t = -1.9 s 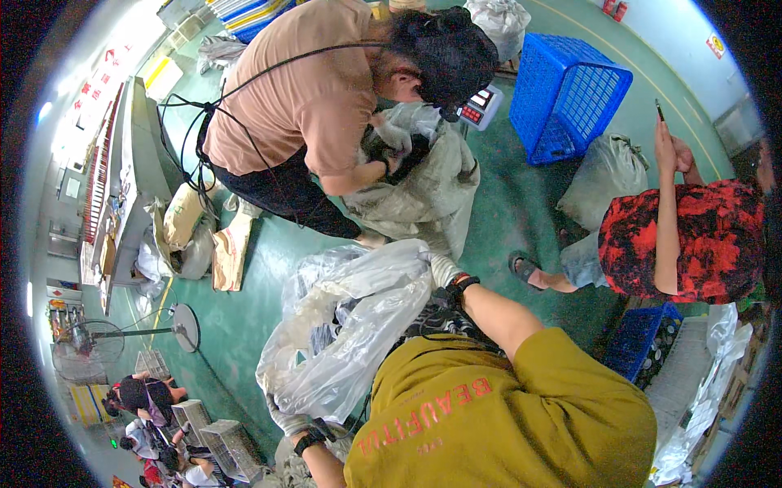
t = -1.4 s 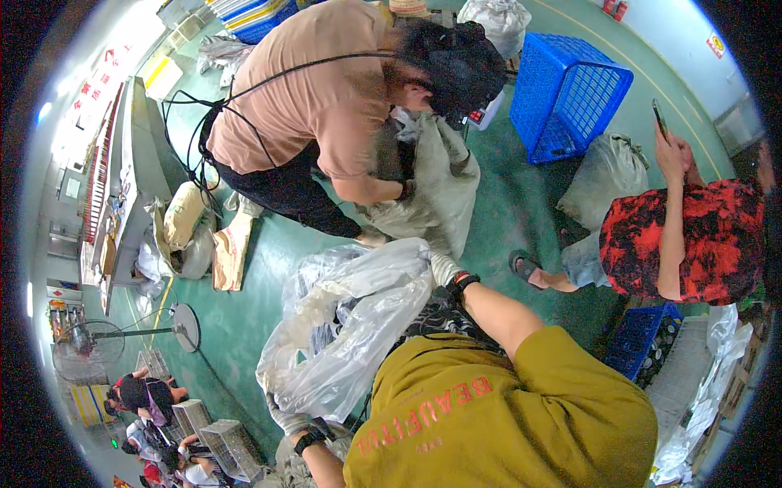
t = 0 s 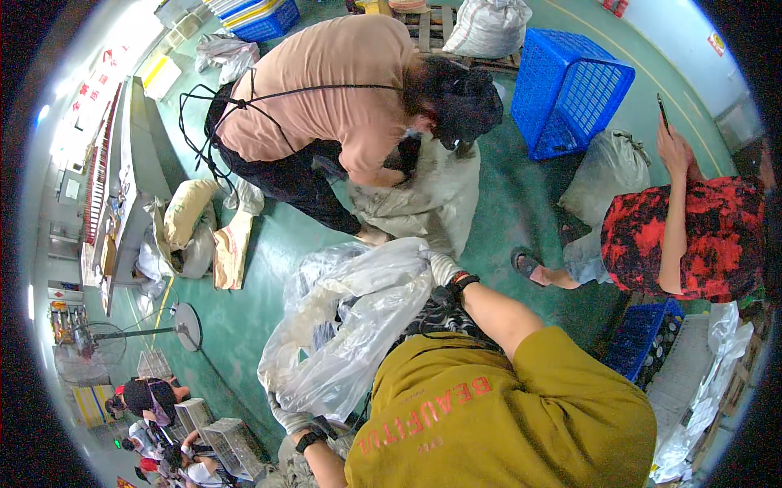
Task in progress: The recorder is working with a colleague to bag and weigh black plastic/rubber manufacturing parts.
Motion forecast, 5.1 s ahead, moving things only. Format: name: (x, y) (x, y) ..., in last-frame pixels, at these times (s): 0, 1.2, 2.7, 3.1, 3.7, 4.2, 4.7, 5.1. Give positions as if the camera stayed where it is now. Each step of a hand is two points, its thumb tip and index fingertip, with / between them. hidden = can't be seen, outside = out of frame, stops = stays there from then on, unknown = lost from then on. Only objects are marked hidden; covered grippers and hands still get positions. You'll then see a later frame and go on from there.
large translucent plastic bag: (346, 327) (348, 321) (342, 337) (352, 346) (340, 339) (342, 326) (343, 339) (338, 333)
left hand: (269, 392)/(281, 377) (269, 386)/(280, 372) (277, 390)/(287, 377) (276, 388)/(286, 374) (275, 390)/(287, 376) (274, 390)/(285, 375) (286, 415)/(293, 401) (282, 400)/(288, 386)
right hand: (419, 251)/(416, 252) (427, 244)/(420, 249) (434, 240)/(432, 240) (432, 248)/(432, 236) (424, 230)/(417, 230) (426, 233)/(421, 239) (433, 251)/(432, 252) (430, 232)/(421, 235)

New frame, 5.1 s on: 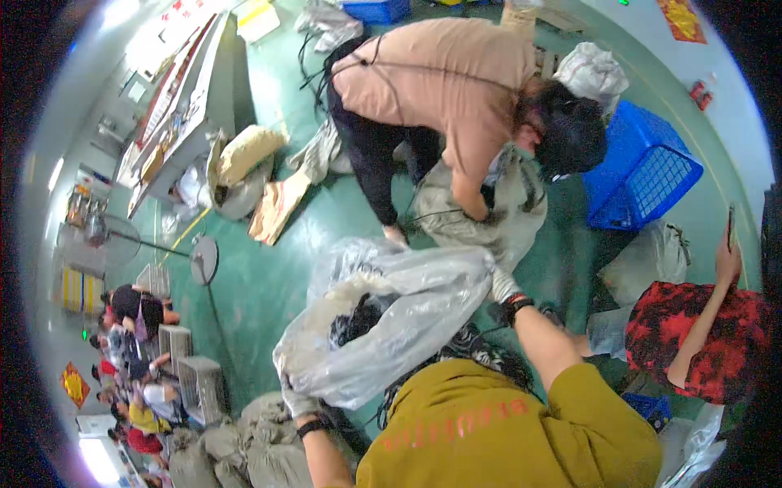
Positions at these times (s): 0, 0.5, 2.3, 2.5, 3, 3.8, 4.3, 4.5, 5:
large translucent plastic bag: (374, 320) (383, 312) (387, 310) (391, 307) (387, 310) (386, 309) (374, 320) (381, 318) (384, 317)
left hand: (287, 364)/(298, 353) (283, 362)/(299, 350) (284, 356)/(299, 342) (285, 350)/(301, 337) (282, 354)/(296, 341) (284, 352)/(298, 339) (284, 368)/(292, 356) (288, 369)/(302, 355) (285, 372)/(298, 360)
right hand: (497, 256)/(486, 256) (481, 268)/(479, 267) (501, 262)/(492, 265) (504, 260)/(494, 261) (500, 262)/(494, 265) (501, 257)/(494, 261) (498, 251)/(485, 255) (505, 251)/(494, 254) (485, 252)/(476, 254)

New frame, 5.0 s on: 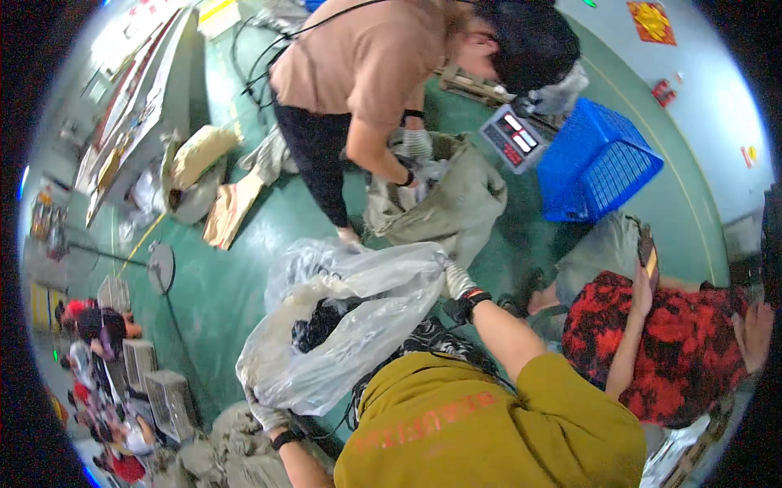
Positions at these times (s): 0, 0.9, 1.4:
left hand: (247, 387)/(258, 374) (239, 372)/(252, 359) (239, 378)/(253, 365)

